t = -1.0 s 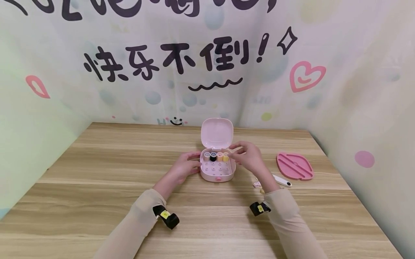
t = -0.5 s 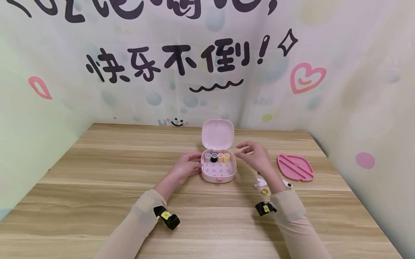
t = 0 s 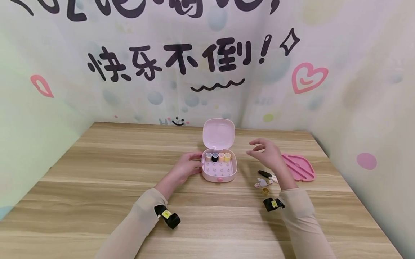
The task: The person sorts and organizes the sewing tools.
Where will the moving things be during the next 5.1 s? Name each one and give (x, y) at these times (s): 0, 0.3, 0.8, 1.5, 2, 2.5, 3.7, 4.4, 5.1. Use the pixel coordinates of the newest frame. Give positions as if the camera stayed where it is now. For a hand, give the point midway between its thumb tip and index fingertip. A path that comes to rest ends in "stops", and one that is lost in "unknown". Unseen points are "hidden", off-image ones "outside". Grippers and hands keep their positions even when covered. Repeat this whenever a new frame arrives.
right hand: (247, 148) (253, 148) (265, 148) (285, 150) (293, 154) (298, 159) (296, 167) stops

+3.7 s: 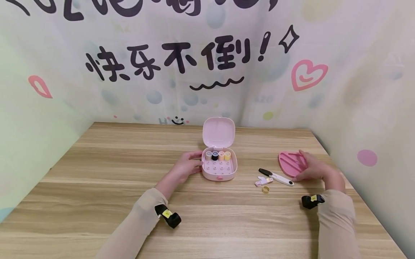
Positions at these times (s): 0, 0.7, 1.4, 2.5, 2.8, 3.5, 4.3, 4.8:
pink divided insert tray: (295, 165) (295, 165) (294, 164) (293, 165) (293, 164) (291, 162) (281, 157) (270, 156)
right hand: (296, 165) (297, 165) (295, 164) (295, 165) (297, 164) (296, 161) (285, 156) (273, 155)

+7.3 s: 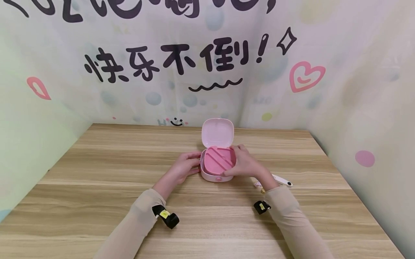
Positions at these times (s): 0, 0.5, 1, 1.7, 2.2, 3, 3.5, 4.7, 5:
right hand: (225, 160) (224, 159) (223, 160) (222, 159) (221, 161) (224, 159) (232, 154) (257, 168) (261, 170)

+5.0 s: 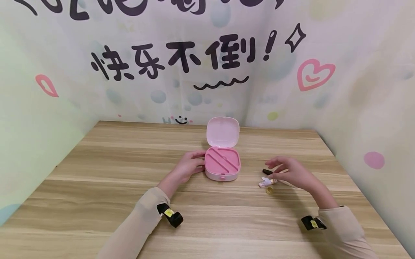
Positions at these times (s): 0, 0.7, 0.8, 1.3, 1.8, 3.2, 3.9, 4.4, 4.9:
small white needle tube: (268, 183) (267, 183) (267, 183) (267, 183) (265, 179) (259, 167) (246, 162) (238, 160) (229, 159)
right hand: (267, 171) (270, 180) (270, 180) (270, 181) (268, 178) (261, 167) (250, 162) (241, 160) (233, 160)

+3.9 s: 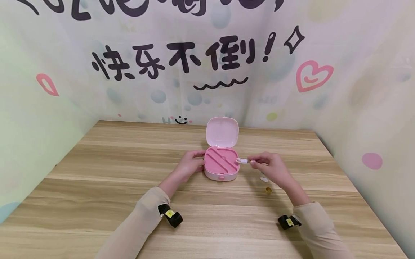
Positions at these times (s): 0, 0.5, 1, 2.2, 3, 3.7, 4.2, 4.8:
small white needle tube: (245, 161) (237, 159) (228, 158) (215, 160) stops
right hand: (249, 161) (241, 159) (232, 160) (217, 161) (217, 163) (225, 164) (237, 167) (257, 174)

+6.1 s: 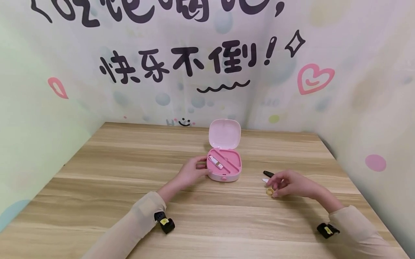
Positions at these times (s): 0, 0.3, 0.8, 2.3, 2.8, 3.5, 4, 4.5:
gold ring thimble: (270, 192) (270, 192) (270, 190) (260, 176) (253, 172) (243, 168) (237, 165) (232, 163)
right hand: (269, 191) (268, 192) (267, 192) (257, 178) (251, 174) (241, 170) (235, 168) (230, 166)

